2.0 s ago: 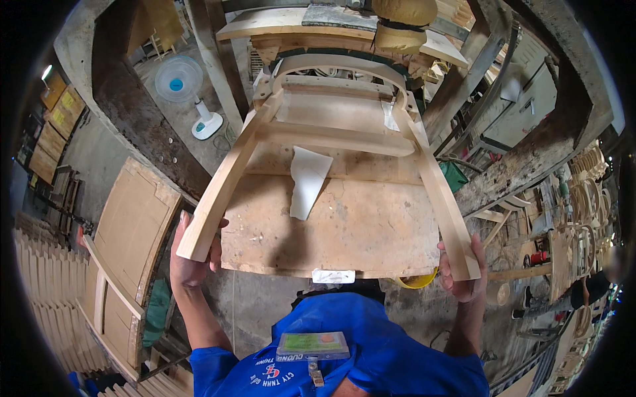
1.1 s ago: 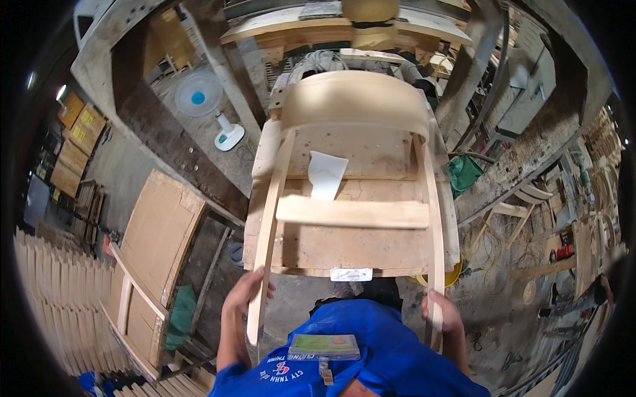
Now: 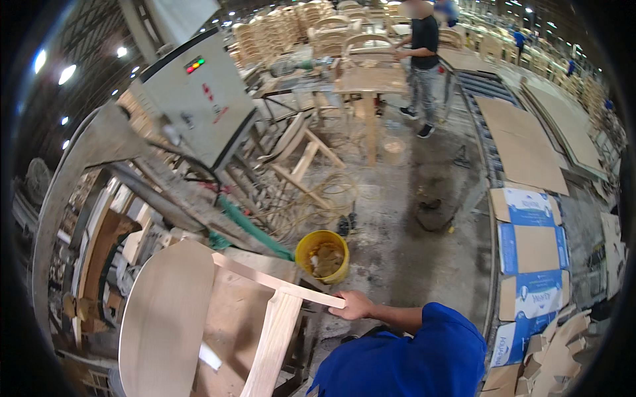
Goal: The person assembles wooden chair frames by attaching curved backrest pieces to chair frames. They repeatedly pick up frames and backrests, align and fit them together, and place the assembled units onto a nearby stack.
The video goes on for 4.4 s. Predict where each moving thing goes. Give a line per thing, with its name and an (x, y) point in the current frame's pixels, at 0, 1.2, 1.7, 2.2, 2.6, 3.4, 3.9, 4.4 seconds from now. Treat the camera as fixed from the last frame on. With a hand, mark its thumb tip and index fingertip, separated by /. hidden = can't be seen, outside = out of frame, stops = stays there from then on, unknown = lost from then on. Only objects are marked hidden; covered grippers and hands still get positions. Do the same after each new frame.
wooden chair frame with curved backrest: (263, 342) (473, 124) (506, 143) (517, 163) (505, 122) (404, 58) (372, 61) (354, 61)
left hand: (219, 389)/(222, 393) (376, 152)/(379, 155) (449, 150)/(448, 151) (423, 185)/(411, 187) (445, 147)/(436, 152) (380, 117)/(371, 114) (347, 95)/(342, 96) (331, 90)/(324, 93)
right hand: (330, 310)/(334, 299) (508, 142)/(517, 133) (526, 141)/(523, 142) (535, 159)/(530, 162) (518, 115)/(514, 118) (419, 58)/(413, 60) (388, 66)/(384, 68) (358, 65)/(356, 69)

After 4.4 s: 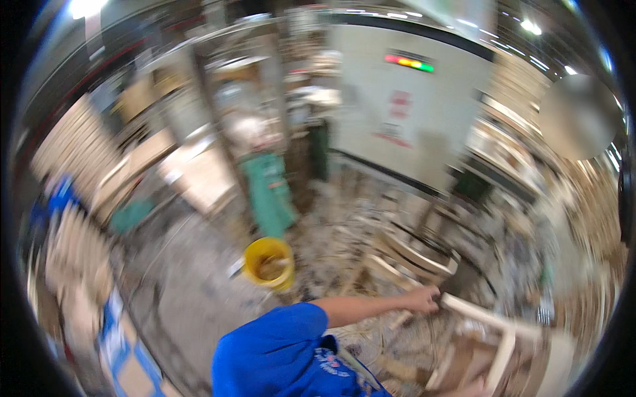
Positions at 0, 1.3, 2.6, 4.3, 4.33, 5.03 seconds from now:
wooden chair frame with curved backrest: (502, 357) hidden hidden hidden hidden (485, 384)
H-shaped wooden chair frame: hidden (117, 170) (117, 170) (117, 182) (116, 182) (136, 188)
left hand: (431, 307)/(432, 295) (178, 335)/(183, 340) (108, 238)/(111, 241) (103, 215)/(105, 220) (103, 216)/(104, 221) (113, 233)/(113, 234)
right hand: (503, 364)/(500, 360) (208, 271)/(211, 272) (143, 186)/(145, 188) (138, 194)/(141, 194) (137, 195)/(141, 195) (146, 246)/(150, 247)

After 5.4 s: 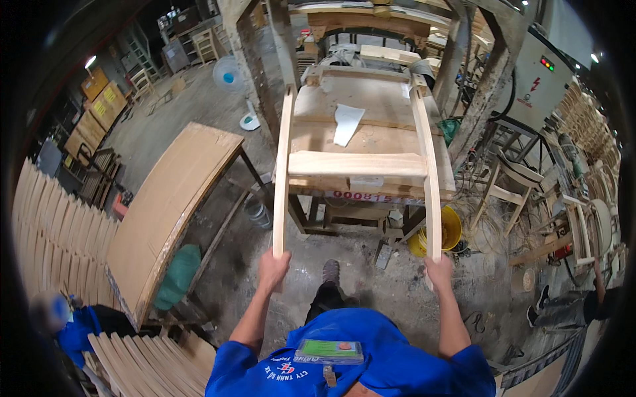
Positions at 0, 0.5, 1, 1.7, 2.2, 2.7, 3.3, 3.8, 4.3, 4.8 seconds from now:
H-shaped wooden chair frame: (356, 165) (367, 175) (402, 169) (364, 171) stops
curved wooden backrest: outside outside outside outside outside outside outside (479, 298) (479, 209) (403, 170)
left hand: (287, 252)/(284, 256) (300, 246)/(288, 243) (374, 170)/(376, 159) (405, 331)/(412, 328) (405, 324)/(411, 321) (409, 350)/(414, 351) (515, 325)/(543, 311) (480, 224)/(494, 210) (412, 150)/(422, 129) (317, 182)/(317, 165)
right hand: (426, 259)/(427, 258) (417, 273)/(425, 275) (390, 330)/(393, 334) outside outside unknown

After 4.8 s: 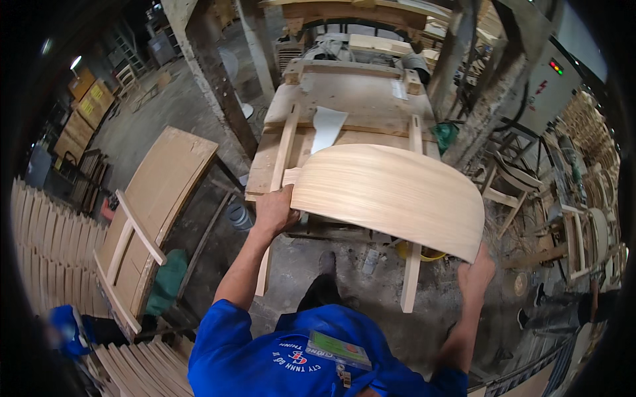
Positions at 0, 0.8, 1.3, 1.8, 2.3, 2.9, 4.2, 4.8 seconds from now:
curved wooden backrest: (390, 194) (370, 93) (379, 100) (363, 109) (361, 104) (366, 105) (355, 82) (360, 77)
left hand: (291, 206)/(292, 186) (299, 85)/(297, 77) (296, 91)/(293, 85) (288, 103)/(284, 91) (291, 99)/(286, 88) (293, 100)/(290, 87) (293, 107)/(286, 95) (270, 253)/(276, 268)
right hand: (472, 262)/(476, 246) (436, 113)/(442, 105) (433, 119)/(439, 108) (431, 116)/(437, 109) (424, 115)/(431, 110) (424, 125)/(426, 124) (413, 95)/(432, 89) (420, 265)/(413, 274)

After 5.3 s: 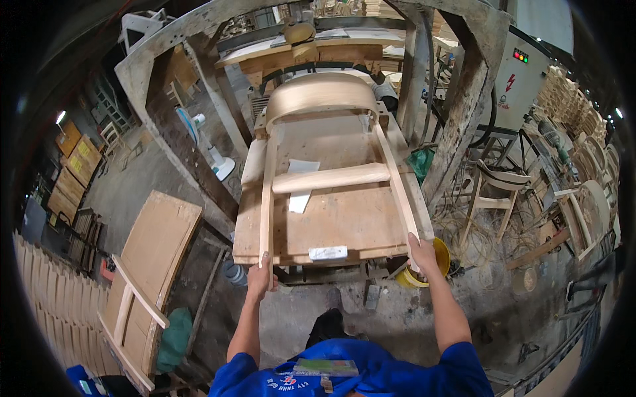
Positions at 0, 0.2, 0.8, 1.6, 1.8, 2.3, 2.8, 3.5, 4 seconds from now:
H-shaped wooden chair frame: (331, 179) (329, 167) (330, 158) (333, 158) (329, 159) stops
curved wooden backrest: (322, 95) (323, 87) (330, 83) (323, 84) (320, 90) (321, 97) stops
left hand: (266, 253)/(272, 267) (262, 237)/(268, 251) (265, 223)/(270, 237) (284, 217)/(287, 231) (273, 220)/(277, 233) (261, 225)/(266, 237) stops
right hand: (410, 235)/(409, 246) (403, 226)/(402, 235) (393, 211)/(403, 222) (392, 211)/(404, 221) (391, 211)/(398, 221) (399, 213)/(400, 224) stops

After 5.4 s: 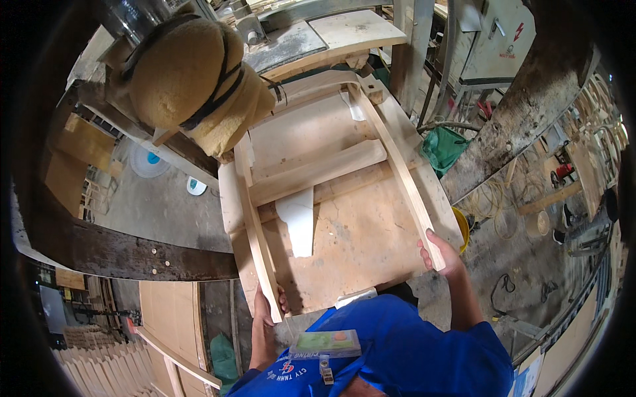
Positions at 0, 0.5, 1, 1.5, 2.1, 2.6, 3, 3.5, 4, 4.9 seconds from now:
H-shaped wooden chair frame: (318, 173) (316, 172) (319, 171) (317, 173) (322, 193) (325, 207) (334, 208) (337, 239) (379, 304) (543, 303)
curved wooden backrest: (298, 91) (293, 90) (297, 86) (291, 90) (293, 91) (298, 95) (302, 100) (292, 121) (305, 187) hidden
left hand: (261, 278)/(281, 289) (260, 282)/(278, 289) (261, 282)/(276, 284) (261, 281)/(275, 280) (245, 306)/(268, 309) (237, 326)/(262, 331) (240, 226)/(259, 239) (237, 265)/(250, 257) (269, 338)/(278, 322) (503, 267)/(508, 260)
right hand: (430, 230)/(421, 245) (427, 232)/(422, 248) (429, 232)/(420, 248) (427, 230)/(416, 244) (448, 254)/(431, 271) (454, 288)/(441, 299) (425, 263)/(425, 263) (421, 290)/(426, 279) (453, 343)/(460, 332) (508, 370)/(512, 368)

